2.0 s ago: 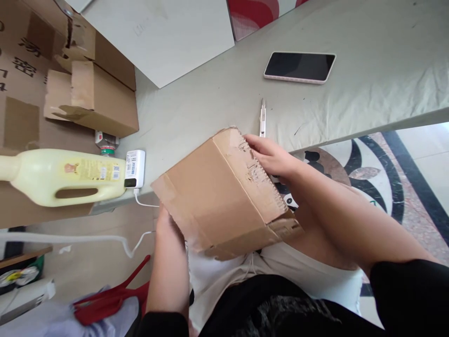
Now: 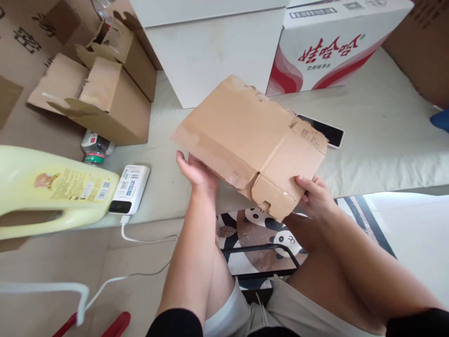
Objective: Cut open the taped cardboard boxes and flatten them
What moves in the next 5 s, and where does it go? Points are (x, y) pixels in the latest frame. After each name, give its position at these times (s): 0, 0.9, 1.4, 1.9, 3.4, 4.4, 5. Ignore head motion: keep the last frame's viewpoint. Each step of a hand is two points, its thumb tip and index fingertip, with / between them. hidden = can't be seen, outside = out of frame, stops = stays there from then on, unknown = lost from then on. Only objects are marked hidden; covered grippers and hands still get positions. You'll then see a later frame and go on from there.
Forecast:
brown cardboard box: (107, 101) (107, 101) (107, 101) (107, 101) (225, 157) (242, 159) (227, 118)
left hand: (176, 150)/(198, 139) (172, 146)/(192, 145) (154, 150)/(169, 149) (137, 161)/(144, 159) (176, 145)/(172, 129) (194, 146)/(201, 135) (205, 139)/(212, 144)

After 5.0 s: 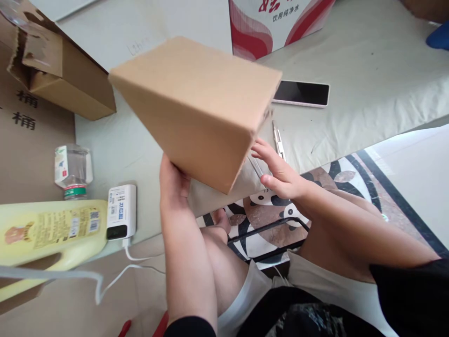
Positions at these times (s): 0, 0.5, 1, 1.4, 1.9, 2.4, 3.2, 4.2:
brown cardboard box: (200, 108) (236, 121) (210, 158) (213, 160) stops
white utility knife: (279, 141) (279, 141) (279, 141) (279, 148) (258, 147) (264, 132) (310, 221) (294, 214)
left hand: (174, 141)/(185, 143) (219, 160)/(220, 177) (173, 148)/(167, 139) (177, 151)/(168, 142) (177, 150)/(168, 143) (176, 149)/(166, 144) stops
right hand: (259, 180)/(244, 146) (282, 164)/(267, 140) (258, 176)/(238, 161) (276, 141)/(276, 130) (261, 156)/(256, 146) (266, 143)/(259, 131) (281, 215)/(281, 219) (273, 205)/(269, 216)

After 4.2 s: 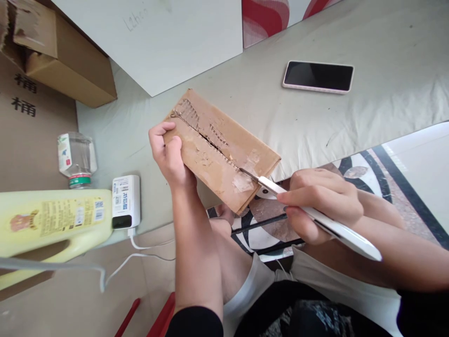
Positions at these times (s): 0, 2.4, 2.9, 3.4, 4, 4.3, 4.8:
brown cardboard box: (220, 152) (222, 151) (223, 151) (222, 150) (220, 143) (217, 140) (215, 143)
white utility knife: (309, 213) (345, 222) (351, 230) (352, 170) (314, 155) (301, 150) (289, 148)
left hand: (177, 135)/(172, 133) (176, 135)/(175, 133) (177, 136)/(172, 131) (172, 171)/(172, 157) (251, 187)/(249, 180) (250, 190)/(255, 179) (254, 194)/(236, 177)
right hand: (287, 202)/(283, 214) (306, 203)/(296, 211) (311, 213)/(308, 223) (317, 175)/(306, 164) (284, 152)/(277, 144) (279, 146)/(275, 140) (271, 143)/(268, 139)

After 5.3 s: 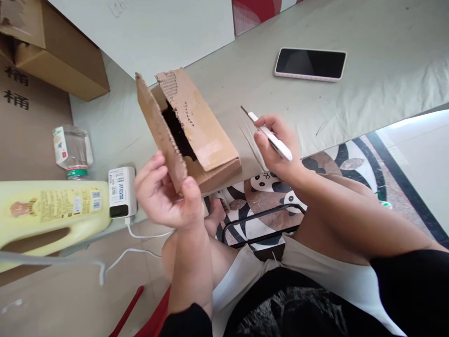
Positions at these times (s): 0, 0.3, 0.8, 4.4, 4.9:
brown cardboard box: (189, 131) (171, 134) (167, 135) hidden (181, 125)
white utility knife: (269, 136) (249, 141) (247, 137) hidden hidden
left hand: (188, 181)/(171, 174) (124, 175)/(112, 170) (116, 175)/(126, 167) unknown
right hand: (252, 134)/(251, 129) (246, 152)/(240, 134) (239, 162)/(241, 134) unknown

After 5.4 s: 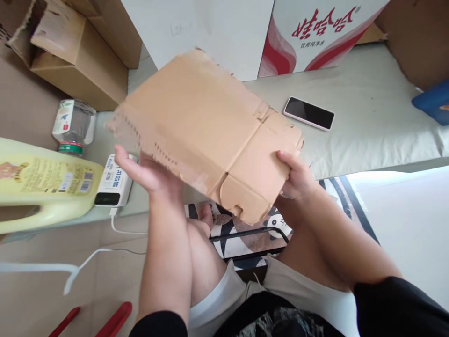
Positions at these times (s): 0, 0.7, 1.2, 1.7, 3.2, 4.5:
brown cardboard box: (77, 61) (77, 61) (77, 61) (77, 61) (236, 157) (216, 153)
left hand: (118, 140)/(154, 133) (184, 128)/(201, 136) (181, 129)/(197, 137) (142, 142)/(165, 147) (132, 150)/(166, 143) (154, 145)/(165, 132)

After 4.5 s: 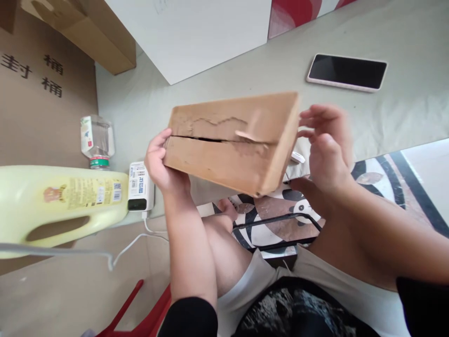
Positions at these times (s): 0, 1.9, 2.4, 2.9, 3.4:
white utility knife: (296, 156) (296, 156) (294, 148) (289, 179) (282, 218)
right hand: (314, 141)/(298, 116) (277, 151)/(273, 136) (289, 142)/(282, 138) unknown

